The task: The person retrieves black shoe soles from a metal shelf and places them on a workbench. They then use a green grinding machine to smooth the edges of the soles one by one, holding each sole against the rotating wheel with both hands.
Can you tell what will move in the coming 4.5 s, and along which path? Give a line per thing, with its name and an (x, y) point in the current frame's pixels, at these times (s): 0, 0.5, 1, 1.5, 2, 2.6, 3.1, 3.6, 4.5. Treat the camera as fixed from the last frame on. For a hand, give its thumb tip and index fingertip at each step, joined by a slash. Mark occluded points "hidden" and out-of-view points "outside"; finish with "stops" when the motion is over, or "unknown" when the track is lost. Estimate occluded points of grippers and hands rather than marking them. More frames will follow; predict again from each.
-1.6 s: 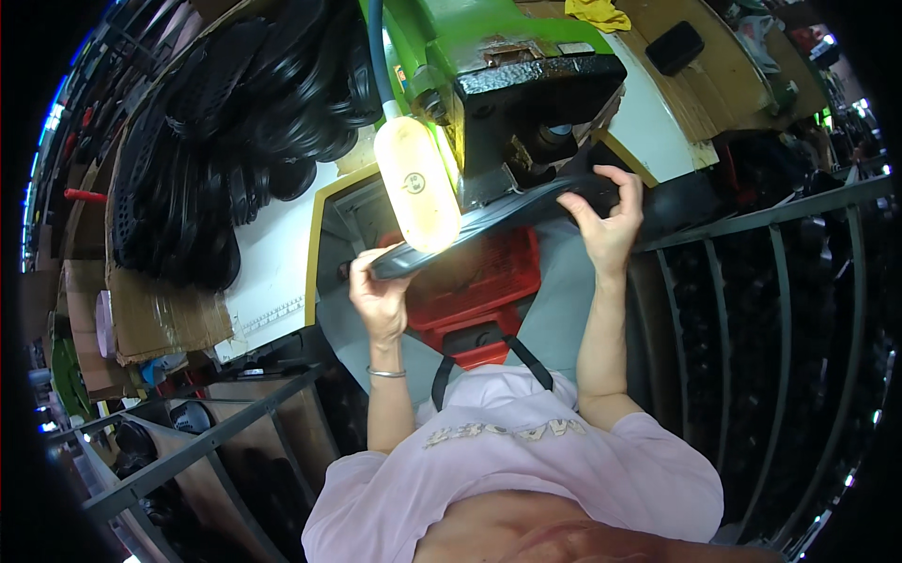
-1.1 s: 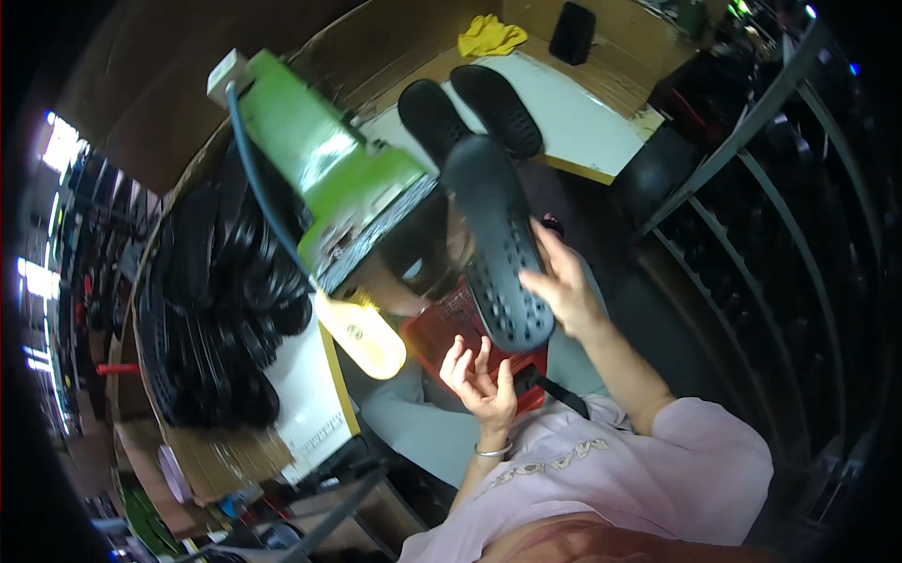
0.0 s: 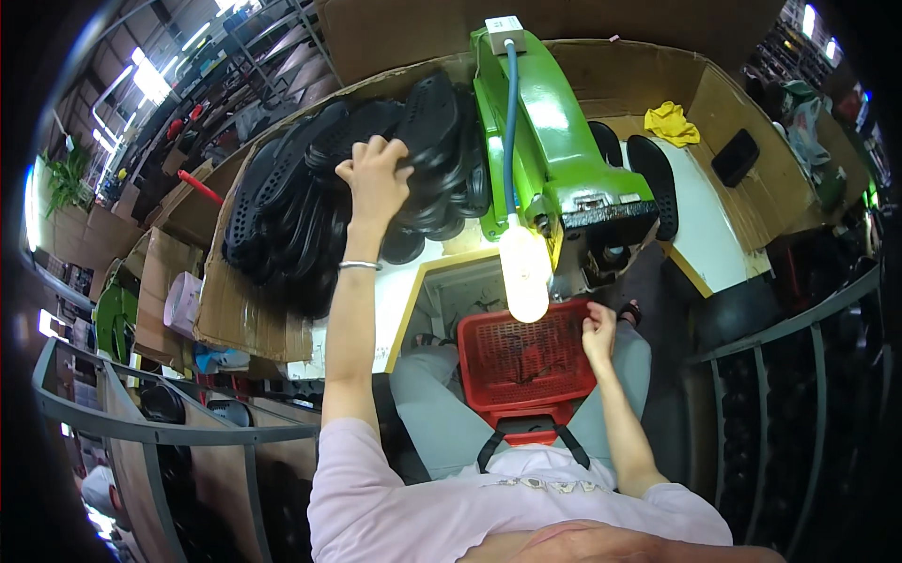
black shoe sole: (420, 127) (398, 348) (590, 320) (584, 325) (563, 308) (541, 316) (546, 320) (607, 305) (591, 312)
left hand: (400, 172)/(403, 155) (330, 427)/(310, 402) (532, 355)/(510, 326) (547, 360)/(546, 324) (534, 334)/(528, 312) (494, 340)/(485, 321) (551, 328)/(534, 314) (553, 337)/(533, 311) (559, 335)/(524, 301)
right hand: (587, 318)/(590, 304) (533, 364)/(527, 330) (647, 319)/(674, 283) (612, 329)/(648, 289) (600, 310)/(631, 281) (550, 326)/(576, 298) (560, 320)/(561, 304) (663, 294)/(682, 289) (653, 296)/(671, 284)

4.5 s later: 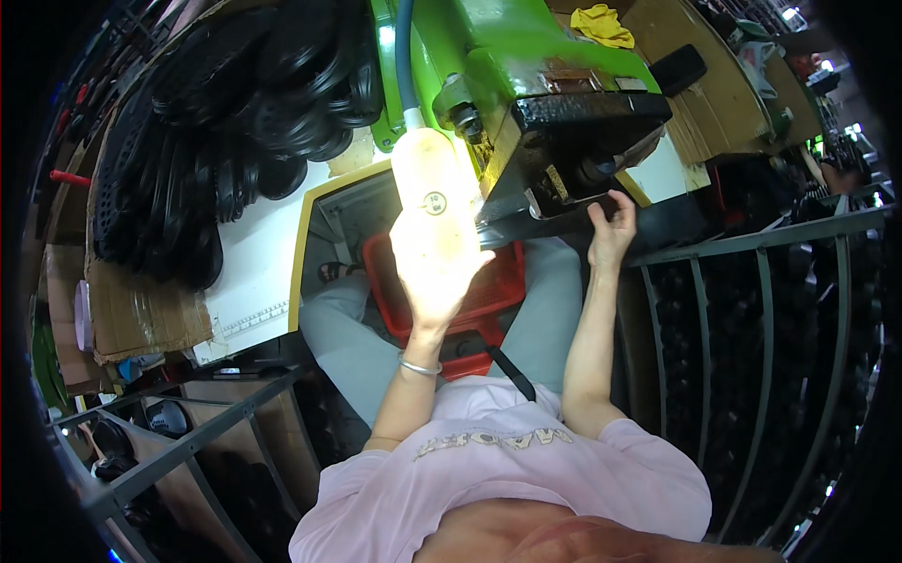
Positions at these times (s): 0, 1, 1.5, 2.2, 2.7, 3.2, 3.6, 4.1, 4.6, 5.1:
black shoe sole: (521, 225) (419, 255) (517, 218) (414, 251) (482, 224) (477, 244) (507, 234) (530, 221) (453, 248) (458, 263)
left hand: (487, 257)/(440, 220) (367, 305)/(342, 292) (464, 259)/(435, 246) (363, 285)/(339, 275) (459, 238)/(447, 230) (483, 243)/(456, 230) (470, 240)/(442, 229) (431, 252)/(417, 240) (360, 288)/(348, 286) (389, 287)/(375, 276)
right hand: (589, 205)/(610, 193) (502, 230)/(549, 194) (591, 204)/(625, 179) (488, 233)/(526, 201) (490, 225)/(505, 202) (498, 254)/(498, 233) (539, 243)/(553, 226) (584, 218)/(615, 193) (509, 242)/(545, 193) (497, 277)/(528, 228)

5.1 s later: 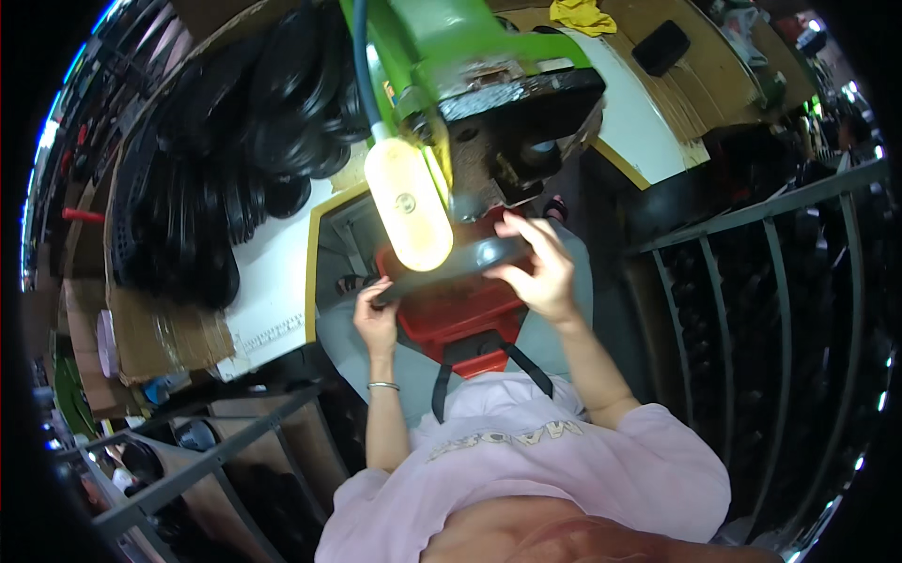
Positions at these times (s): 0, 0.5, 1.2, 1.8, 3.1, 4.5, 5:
black shoe sole: (454, 266) (555, 54) (512, 40) stops
black shoe sole: (286, 59) (253, 94) (194, 179) (474, 283) (466, 235) (443, 250) (412, 263)
left hand: (397, 297)/(383, 288) (283, 137)/(270, 114) (176, 268)/(150, 259) (418, 327)/(391, 316) (450, 265)/(423, 235) (381, 300)/(359, 286) (368, 310)/(350, 293)
right hand: (492, 275)/(515, 223) (563, 124)/(572, 110) (519, 199)/(516, 189) (553, 252)/(577, 201) (468, 249)/(491, 211) (518, 218)/(539, 190) (474, 231)/(497, 200)

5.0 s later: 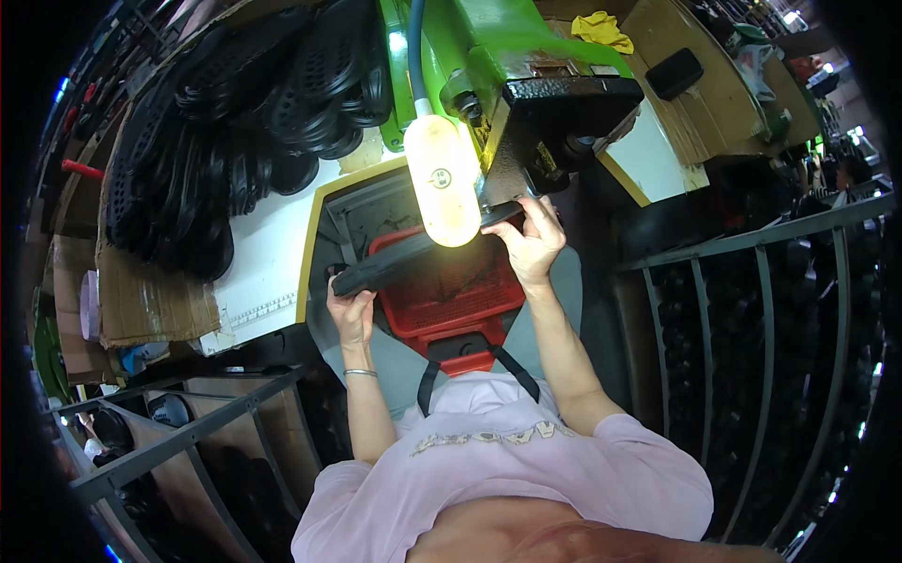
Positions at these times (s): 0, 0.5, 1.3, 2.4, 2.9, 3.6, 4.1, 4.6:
black shoe sole: (420, 249) (481, 219) (489, 219) (587, 202) (451, 240) (764, 103) (645, 78) (612, 58)
black shoe sole: (318, 73) (318, 73) (318, 73) (318, 73) (318, 73) (318, 73) (331, 54) (245, 150)
left hand: (366, 293)/(349, 275) (441, 258)/(406, 243) (449, 247)/(435, 234) (462, 239)/(444, 226) (359, 267)/(341, 258) (390, 233)/(385, 226) (328, 109)/(313, 80) (223, 260)/(197, 251)
right hand: (485, 225)/(512, 198) (574, 201)/(599, 184) (477, 229)/(507, 204) (596, 217)/(631, 200) (522, 233)/(559, 187) (645, 157)/(651, 144) (608, 141)/(593, 128) (602, 169)/(596, 154)

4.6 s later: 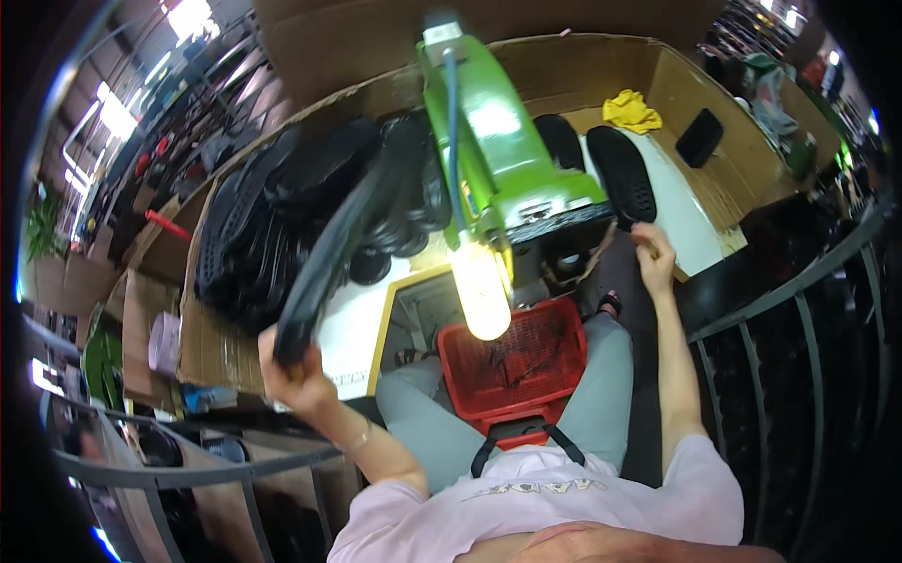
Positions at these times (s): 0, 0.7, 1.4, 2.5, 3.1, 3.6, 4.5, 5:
black shoe sole: (335, 253) (553, 311) (474, 339) (553, 320) (565, 309) (513, 330) (533, 320) (583, 305)
left hand: (315, 334)/(292, 323) (501, 349)/(479, 329) (435, 373)/(422, 359) (548, 317)/(526, 312) (506, 340)/(486, 330) (452, 360)/(435, 356) (535, 333)/(512, 317) (506, 340)/(488, 322)
right hand: (640, 251)/(633, 238) (613, 286)/(643, 249) (516, 329)/(555, 288) (590, 335)/(593, 321) (626, 298)/(655, 273) (577, 316)/(602, 275) (558, 323)/(557, 307) (647, 282)/(668, 278)

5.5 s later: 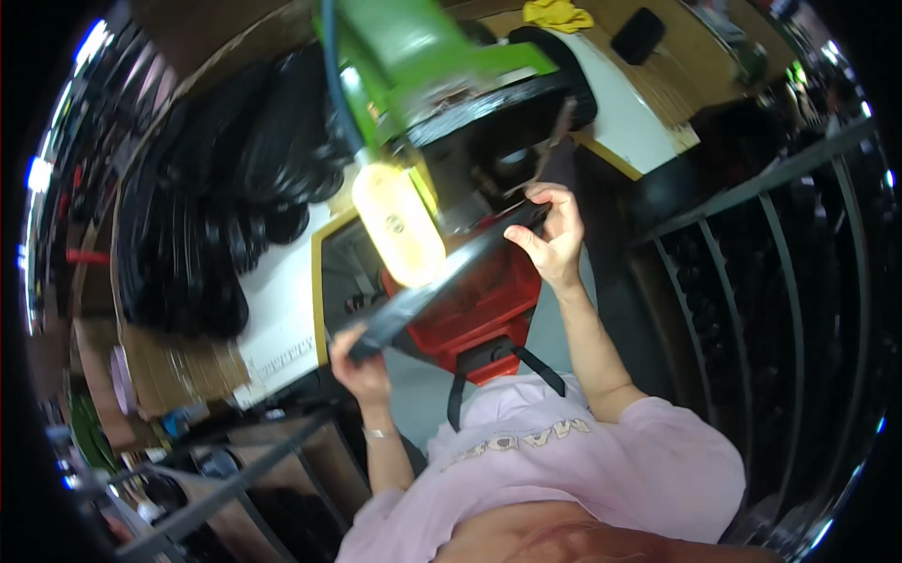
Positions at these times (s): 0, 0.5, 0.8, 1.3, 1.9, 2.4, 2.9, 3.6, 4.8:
black shoe sole: (448, 277) (527, 85) (485, 66) (474, 33) (474, 33) (474, 33) (474, 33) (474, 33) hidden
black shoe sole: (282, 138) (282, 138) (261, 165) (353, 341) (484, 230) (416, 276) (464, 239) (508, 233) (448, 264)
left hand: (374, 347)/(358, 336) (385, 257)/(367, 249) (270, 187)/(259, 167) (344, 401)/(303, 386) (442, 280)/(417, 260) (377, 319)/(351, 302) (449, 256)/(436, 243) (473, 250)/(450, 240) (373, 304)/(357, 306)
right hand: (503, 235)/(538, 197) (527, 119)/(530, 82) (489, 74)/(489, 59) (490, 246)/(480, 216) (554, 186)/(575, 152) (491, 228)/(517, 182) (471, 243)/(487, 212) (545, 224)/(558, 203) (521, 234)/(545, 192)

